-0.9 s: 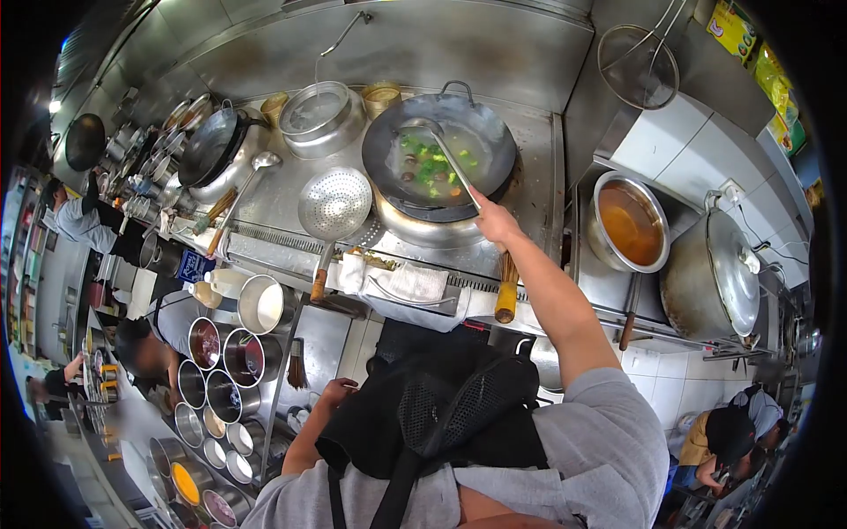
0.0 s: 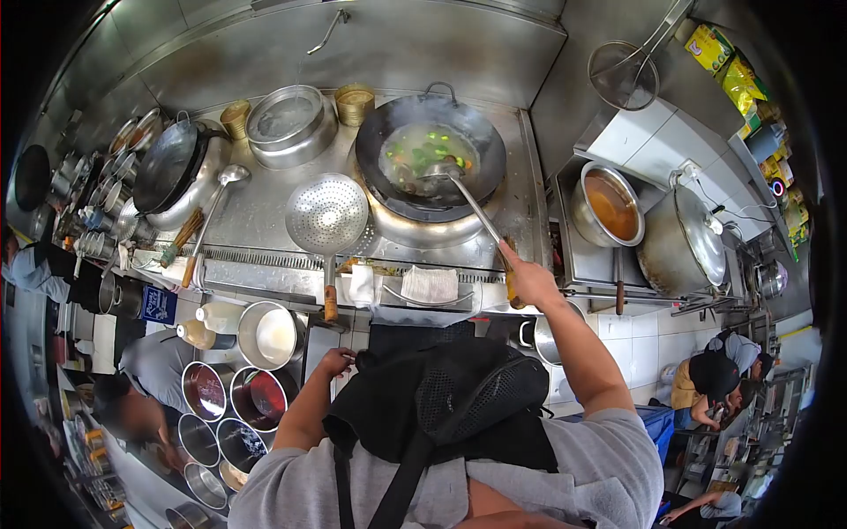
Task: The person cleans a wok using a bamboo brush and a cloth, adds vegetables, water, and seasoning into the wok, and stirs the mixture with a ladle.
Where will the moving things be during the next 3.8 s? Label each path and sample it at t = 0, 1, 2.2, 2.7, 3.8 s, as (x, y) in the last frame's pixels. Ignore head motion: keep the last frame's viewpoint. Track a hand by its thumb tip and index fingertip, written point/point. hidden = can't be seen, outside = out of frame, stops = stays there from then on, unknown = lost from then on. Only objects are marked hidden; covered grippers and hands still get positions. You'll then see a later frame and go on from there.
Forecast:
long steel ladle with wooden handle: (478, 212) (475, 169) (546, 255) (528, 270) (521, 310)
large white towel: (422, 316) (422, 316) (422, 316) (422, 316) (430, 339)
left hand: (351, 358)/(356, 353) (343, 395)/(341, 390) (357, 365)/(363, 360) (359, 335)/(355, 325) (430, 389)/(428, 375)
right hand: (520, 276)/(504, 239) (469, 209)/(480, 181) (530, 312)/(545, 283) (535, 318)/(533, 301) (422, 403)/(417, 391)

